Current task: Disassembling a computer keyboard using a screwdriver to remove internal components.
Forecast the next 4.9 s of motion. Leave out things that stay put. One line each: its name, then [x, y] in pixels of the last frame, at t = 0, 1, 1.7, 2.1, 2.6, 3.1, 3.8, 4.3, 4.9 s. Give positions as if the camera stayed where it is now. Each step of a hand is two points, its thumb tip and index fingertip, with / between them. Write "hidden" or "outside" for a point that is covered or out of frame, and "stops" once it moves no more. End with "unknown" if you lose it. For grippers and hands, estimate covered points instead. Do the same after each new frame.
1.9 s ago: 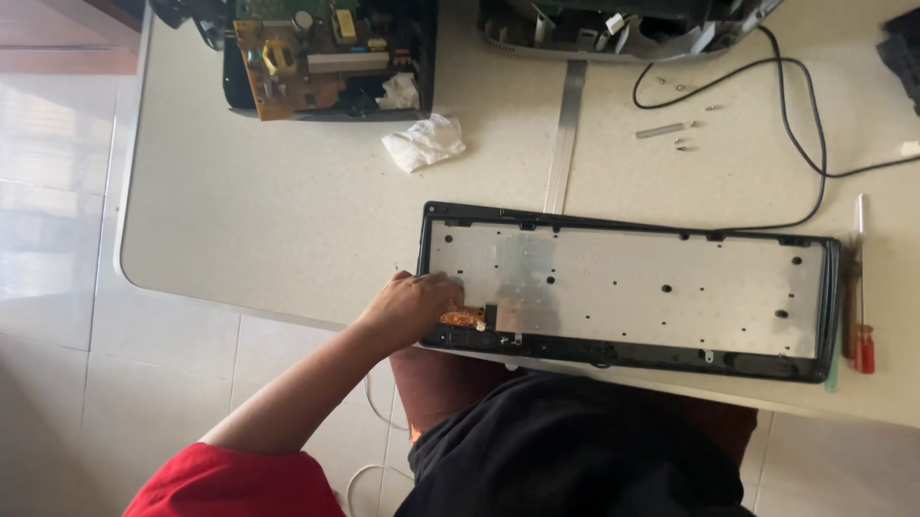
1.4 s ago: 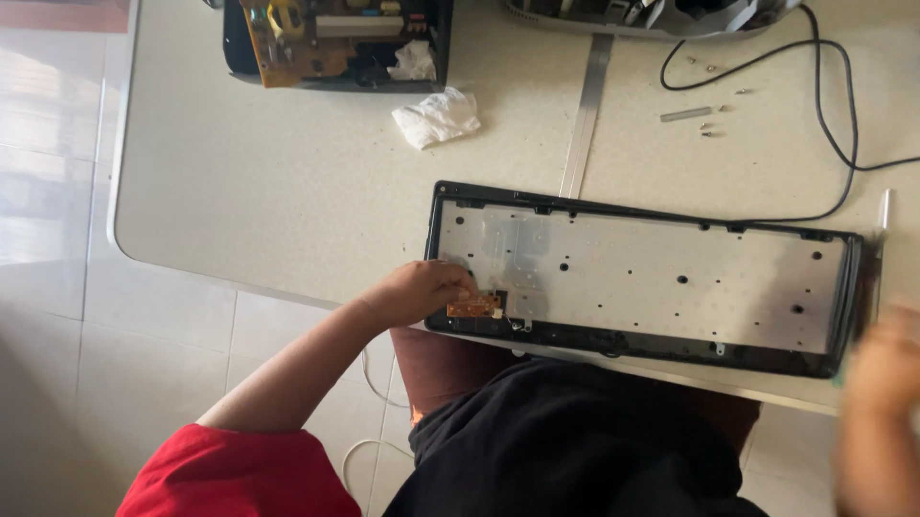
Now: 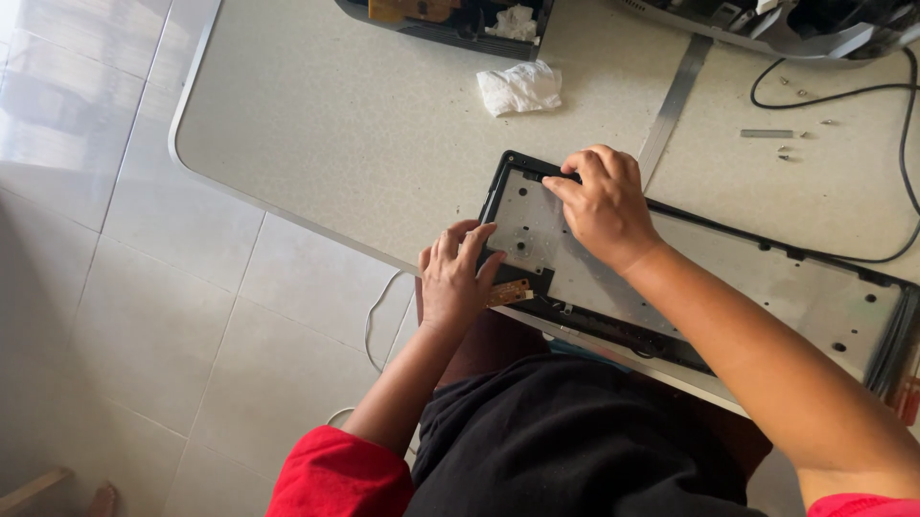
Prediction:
red-handled screwdriver: [913, 391] [913, 391] [913, 391] [913, 391] [913, 391] [913, 391] [913, 391] outside outside
small orange circuit board: [507, 293] [513, 294] [514, 293] [518, 293] [521, 288] [530, 291] [528, 290] stops
left hand: [504, 256]/[491, 226] [520, 276]/[500, 236] [521, 269]/[501, 243] [528, 261]/[523, 257] [516, 266]/[509, 251] [531, 274]/[535, 259] [535, 271]/[533, 270] [526, 271]/[522, 269] [531, 268]/[532, 266]
right hand: [571, 188]/[558, 183] [660, 221]/[639, 211] [684, 236]/[649, 217] [667, 253]/[648, 244] [845, 320]/[834, 303] [913, 389]/[906, 362] outside/[919, 390] [903, 416]/[910, 406] outside

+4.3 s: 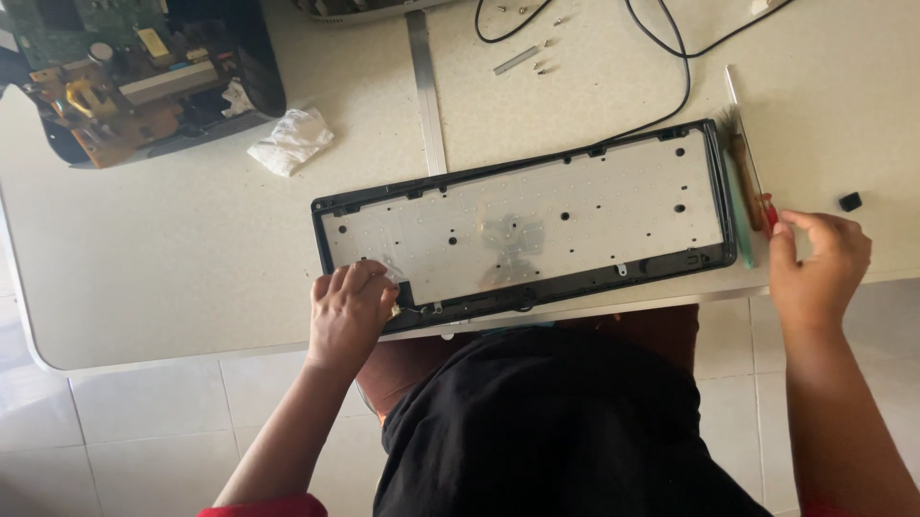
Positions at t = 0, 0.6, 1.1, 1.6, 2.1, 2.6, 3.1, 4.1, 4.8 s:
red-handled screwdriver: [756, 172] [799, 179] [527, 254] [367, 279] [359, 283] [347, 284] [322, 314] hidden hidden
small orange circuit board: [392, 309] [381, 307] [372, 306] [372, 306] [375, 305] [374, 306] hidden hidden [362, 316]
left hand: [390, 289]/[384, 290] [390, 285]/[390, 282] [364, 258]/[371, 251] [363, 268]/[375, 260] [379, 279]/[384, 267] [382, 274]/[373, 279] [363, 281]/[360, 297] [369, 277]/[362, 281] [365, 273]/[361, 287]
right hand: [785, 227]/[784, 215] [841, 210]/[846, 202] [615, 223]/[610, 201] [370, 285]/[380, 257] [361, 289]/[375, 260] [346, 294]/[364, 265] [326, 324]/[317, 292] [317, 311]/[277, 306] [347, 298]/[266, 299]

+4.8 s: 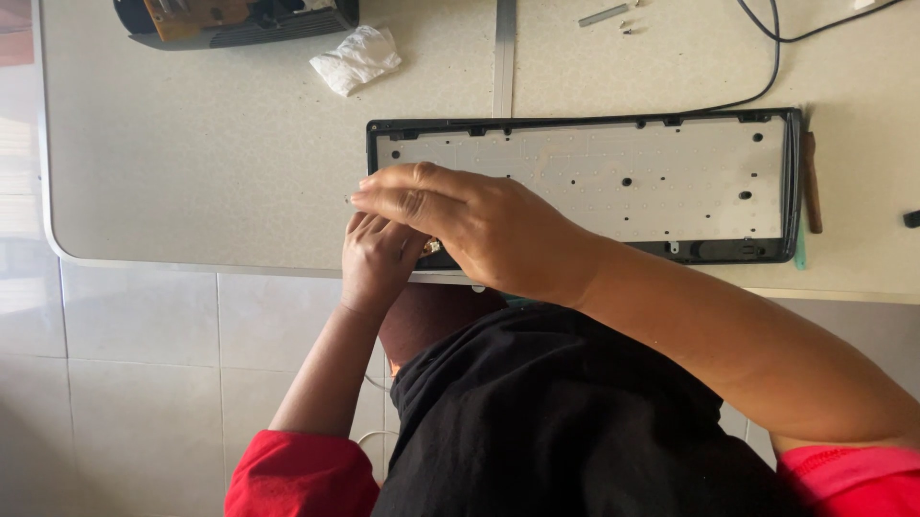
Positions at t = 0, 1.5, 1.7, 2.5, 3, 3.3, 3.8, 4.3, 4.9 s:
left hand: [417, 220]/[410, 233] [408, 218]/[388, 213] [416, 224]/[395, 205] [403, 220]/[404, 231] [435, 222]/[423, 215] [444, 221]/[435, 211] [453, 224]/[450, 208] [443, 221]/[444, 200] [415, 213]/[399, 227]
right hand: [425, 222]/[359, 199] [409, 225]/[368, 207] [406, 233]/[367, 212] [432, 216]/[395, 203] [429, 209]/[381, 186] [405, 246]/[390, 209] [417, 237]/[386, 207] [401, 234]/[364, 203] [417, 214]/[370, 204]

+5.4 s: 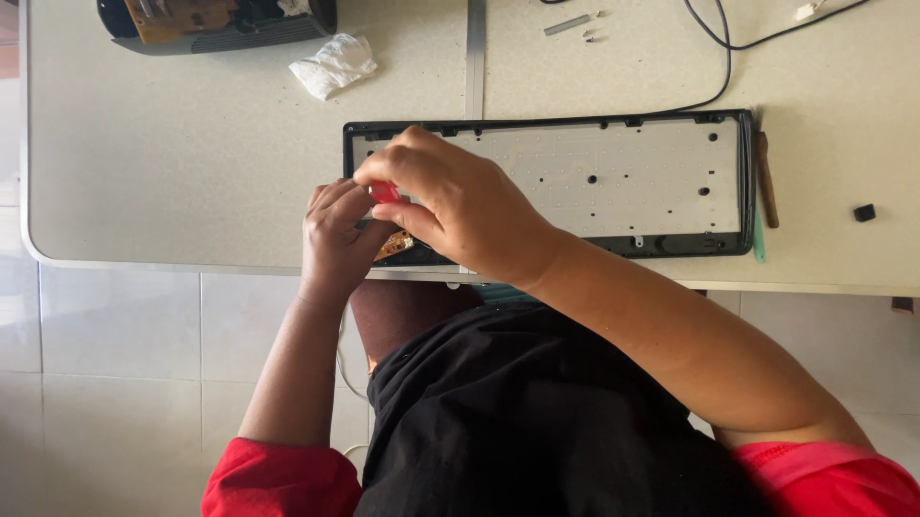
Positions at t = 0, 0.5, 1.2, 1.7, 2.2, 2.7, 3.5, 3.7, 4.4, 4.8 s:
red-handled screwdriver: [384, 194] hidden hidden hidden [411, 202] [414, 203] hidden hidden hidden hidden
left hand: [389, 207]/[375, 217] [395, 204]/[377, 193] [380, 217]/[381, 209] [407, 223]/[398, 216] [406, 217]/[402, 224] [406, 215]/[402, 212] [372, 202]/[375, 191] [375, 205]/[382, 201] [383, 206]/[381, 196] [380, 212]/[378, 210]
right hand: [375, 209]/[365, 182] [387, 200]/[341, 182] [379, 217]/[341, 185] [403, 200]/[338, 180] [423, 186]/[356, 169] [432, 189]/[366, 170] [400, 197]/[347, 182] [401, 198]/[346, 180] [391, 199]/[340, 178] [365, 223]/[332, 184]

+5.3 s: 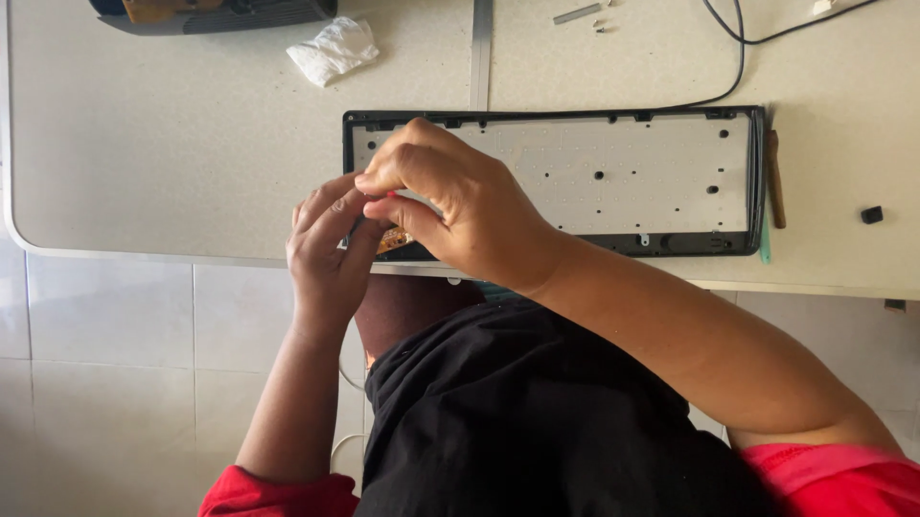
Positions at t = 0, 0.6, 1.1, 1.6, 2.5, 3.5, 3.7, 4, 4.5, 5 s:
red-handled screwdriver: [388, 198] [376, 200] [367, 201] [372, 200] [378, 195] hidden hidden hidden hidden [387, 189]
left hand: [384, 207]/[383, 190] [371, 217]/[376, 207] [376, 210]/[360, 212] [384, 208]/[374, 205] [381, 208]/[364, 209] [393, 208]/[382, 193] [390, 209]/[379, 191] [388, 214]/[376, 190] [388, 226]/[378, 199] [398, 199]/[387, 194]
right hand: [364, 208]/[362, 193] [354, 225]/[339, 217] [352, 233]/[349, 196] [387, 205]/[341, 189] [365, 215]/[357, 184] [367, 209]/[332, 182] [357, 205]/[352, 180] [370, 192]/[320, 181] [360, 208]/[316, 189] [361, 216]/[363, 172]

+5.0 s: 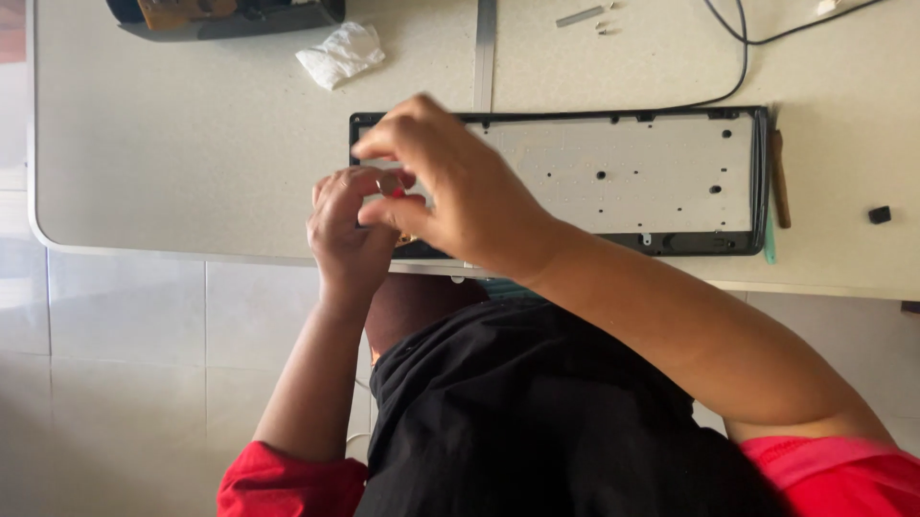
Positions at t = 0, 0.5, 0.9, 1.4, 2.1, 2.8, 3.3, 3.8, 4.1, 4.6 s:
red-handled screwdriver: [390, 187] [439, 171] [485, 157] [553, 135] [665, 220] [598, 138] [432, 127] [430, 128] [431, 125] [433, 121]
small orange circuit board: [404, 238] [404, 238] [404, 238] [413, 238] [405, 239] [397, 239] [392, 233] stops
left hand: [402, 197]/[391, 192] [389, 208]/[386, 217] [386, 215]/[379, 189] [416, 219]/[413, 218] [400, 214]/[399, 228] [386, 225]/[343, 195] [387, 222]/[352, 195] [381, 230]/[351, 191] [387, 225]/[352, 192] [387, 220]/[350, 193]
right hand: [363, 213]/[366, 169] [389, 211]/[341, 189] [367, 214]/[331, 190] [603, 105]/[592, 86] [755, 207]/[761, 199] [705, 40]/[645, 40] [440, 62]/[402, 94] [437, 67]/[398, 99] [438, 65]/[399, 98] [442, 57]/[402, 90]

